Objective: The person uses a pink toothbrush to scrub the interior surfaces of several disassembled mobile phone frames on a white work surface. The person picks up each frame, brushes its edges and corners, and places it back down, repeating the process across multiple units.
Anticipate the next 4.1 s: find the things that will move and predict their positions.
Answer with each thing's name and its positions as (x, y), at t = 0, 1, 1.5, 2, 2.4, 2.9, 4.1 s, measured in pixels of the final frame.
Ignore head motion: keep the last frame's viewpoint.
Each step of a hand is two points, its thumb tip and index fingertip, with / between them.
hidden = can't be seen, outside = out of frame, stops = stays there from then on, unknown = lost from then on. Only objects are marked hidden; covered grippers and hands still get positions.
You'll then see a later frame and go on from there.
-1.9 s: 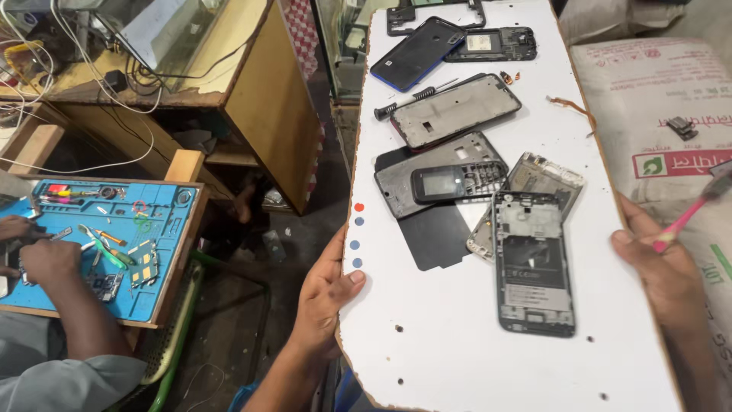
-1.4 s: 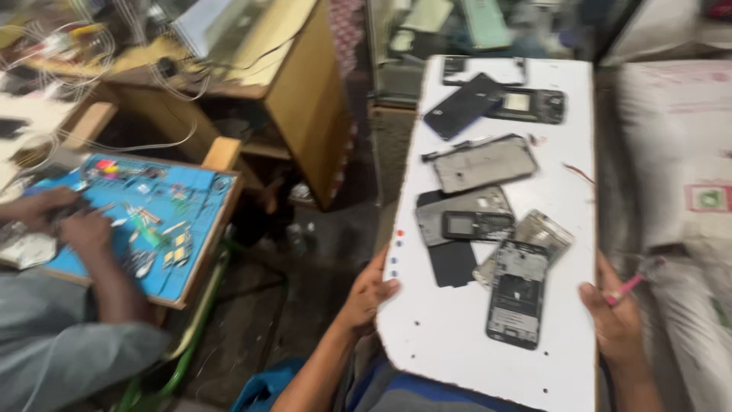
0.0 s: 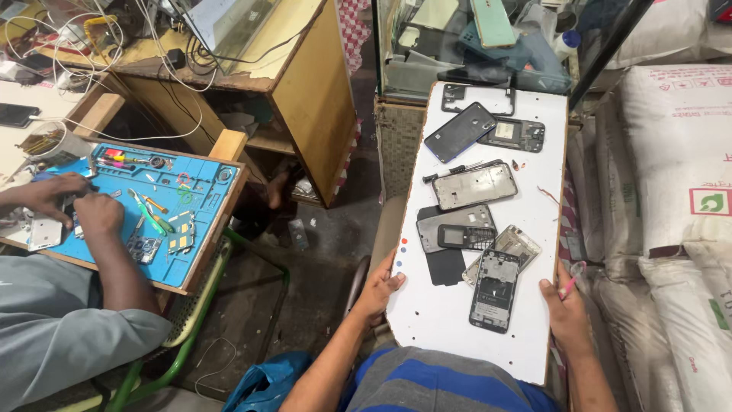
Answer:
pink toothbrush: (570, 285) (574, 280) (562, 275) (567, 278) (569, 278) (561, 298) (560, 295)
left hand: (404, 278)/(403, 247) (405, 265)/(408, 247) (406, 260)/(404, 244) (404, 259)/(388, 233) (456, 273)/(454, 248) (516, 310)/(542, 321) (529, 321)/(541, 324)
right hand: (542, 282)/(547, 255) (550, 280)/(545, 276) (549, 277)/(552, 273) (554, 284)/(568, 269) (545, 284)/(552, 267) (558, 288)/(553, 278) (554, 286)/(552, 275)

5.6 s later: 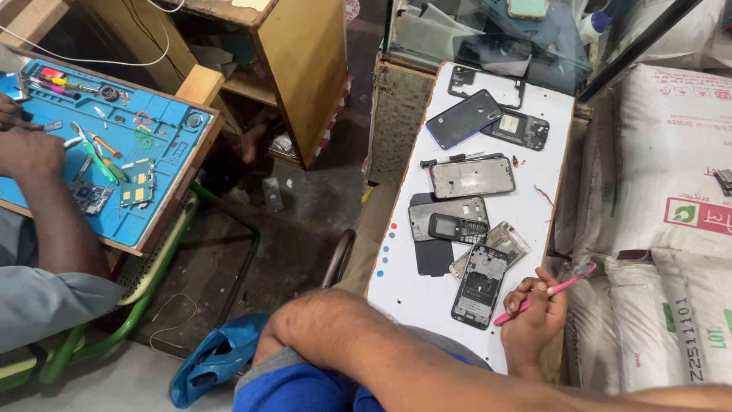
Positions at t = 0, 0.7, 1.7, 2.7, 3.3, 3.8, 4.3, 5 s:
left hand: (596, 375)/(622, 391) (560, 370)/(572, 368) (534, 352)/(543, 338) (493, 263)/(463, 255) (452, 272)/(453, 246) (450, 272)/(450, 249) (450, 273)/(451, 249) (450, 276)/(446, 265)

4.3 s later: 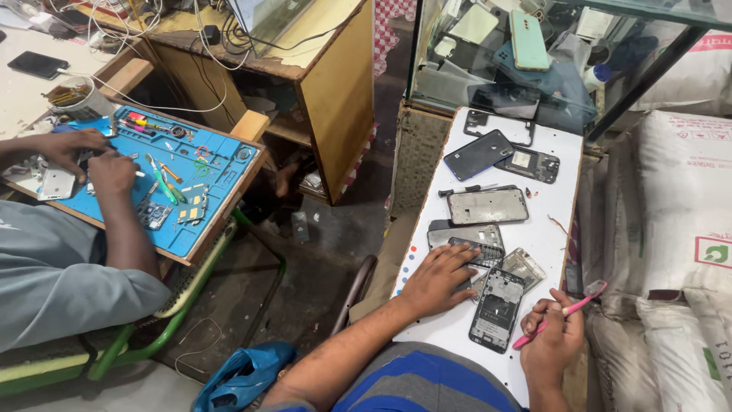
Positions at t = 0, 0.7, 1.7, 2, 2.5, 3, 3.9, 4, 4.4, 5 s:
left hand: (474, 297)/(474, 274) (473, 300)/(470, 290) (472, 299)/(472, 281) (473, 297)/(472, 279) (474, 287)/(474, 269) (466, 274)/(471, 255) (466, 269)/(466, 249) (467, 268)/(466, 250) (465, 262)/(462, 250) (457, 255)/(460, 250)

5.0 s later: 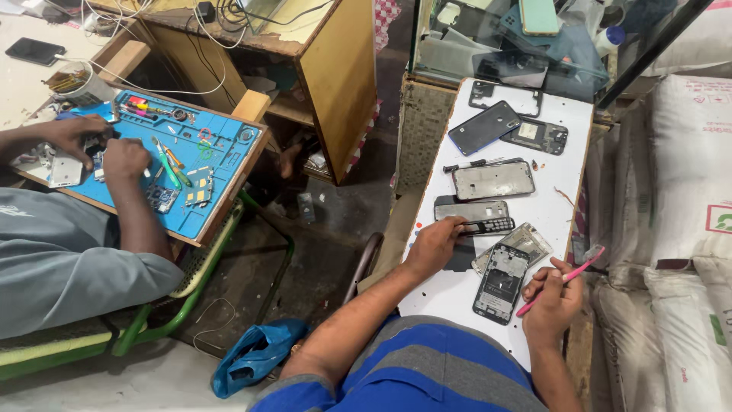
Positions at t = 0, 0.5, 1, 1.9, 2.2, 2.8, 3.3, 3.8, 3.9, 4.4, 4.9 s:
pink toothbrush: (562, 280) (557, 284) (505, 262) (499, 251) (501, 249) (502, 250) (499, 250) (506, 250) (507, 250) (505, 255) (511, 257)
black keypad phone front frame: (485, 227) (489, 230) (488, 242) (485, 245) (481, 244) (480, 243) (483, 243) (483, 243) (483, 244) (482, 248) (483, 251)
left hand: (462, 228)/(465, 222) (466, 230)/(468, 231) (465, 230)/(481, 230) (475, 246)/(485, 231) (472, 242)/(479, 230) (473, 241)/(484, 229) (475, 242)/(488, 229) (474, 241)/(487, 228) (475, 242)/(488, 228) (480, 253)/(489, 237) (481, 256)/(489, 241)
right hand: (554, 272)/(552, 261) (573, 279)/(551, 258) (503, 276)/(507, 254) (502, 273)/(501, 253) (503, 273)/(503, 253) (505, 275)/(507, 255) (505, 273)/(506, 254) (509, 272)/(514, 254) (510, 273)/(514, 254) (508, 273)/(514, 258) (511, 274)/(520, 257)

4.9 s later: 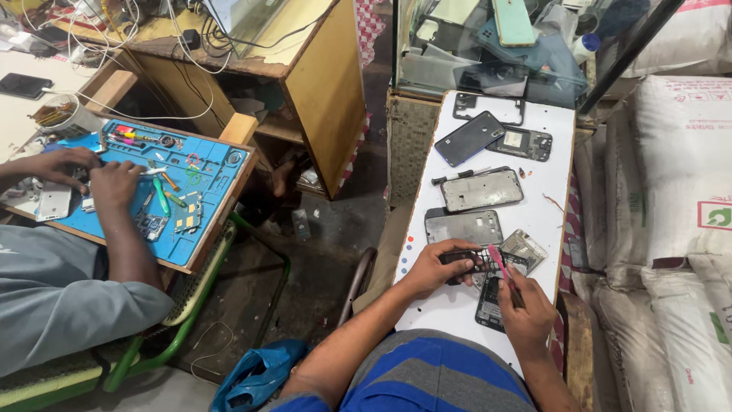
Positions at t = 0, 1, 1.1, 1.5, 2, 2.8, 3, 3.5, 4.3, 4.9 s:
pink toothbrush: (501, 264) (497, 264) (495, 264) (493, 259) (485, 266) (508, 271) (513, 274) (531, 255) (557, 269) (550, 263)
black keypad phone front frame: (474, 260) (472, 261) (471, 257) (477, 256) (473, 259) (482, 271) (483, 276) (462, 227) (457, 220) (467, 240)
left hand: (471, 265)/(479, 249) (470, 260)/(480, 252) (464, 253)/(476, 245) (466, 256)/(483, 244) (463, 252)/(483, 247) (477, 273)/(487, 268) (484, 288)/(489, 276) (442, 241)/(456, 236) (450, 250)/(448, 214) (461, 269)/(466, 232)
right hand: (502, 282)/(510, 264) (500, 282)/(513, 262) (499, 281)/(508, 261) (498, 281)/(499, 261) (491, 287)/(488, 265) (500, 284)/(515, 273) (507, 283)/(517, 279) (520, 268)/(523, 258) (542, 281)/(541, 271) (537, 278)/(535, 269)

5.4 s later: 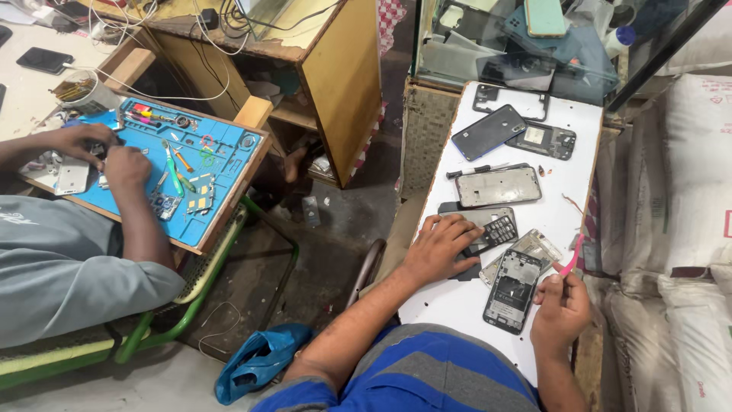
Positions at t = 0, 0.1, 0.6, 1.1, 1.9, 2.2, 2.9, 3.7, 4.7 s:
black keypad phone front frame: (487, 236) (487, 236) (489, 236) (490, 236) (491, 238) (492, 236) (494, 239) (495, 242) (498, 253)
gray metal phone plate: (480, 221) (480, 221) (480, 221) (487, 220) (491, 228) (496, 227) (493, 228) (492, 229) (495, 234)
left hand: (474, 262)/(481, 230) (473, 262)/(480, 229) (476, 261)/(476, 226) (479, 263)/(470, 221) (477, 259)/(474, 229) (476, 257)/(476, 230) (473, 261)/(478, 232) (473, 261)/(482, 234) (470, 260)/(472, 251)

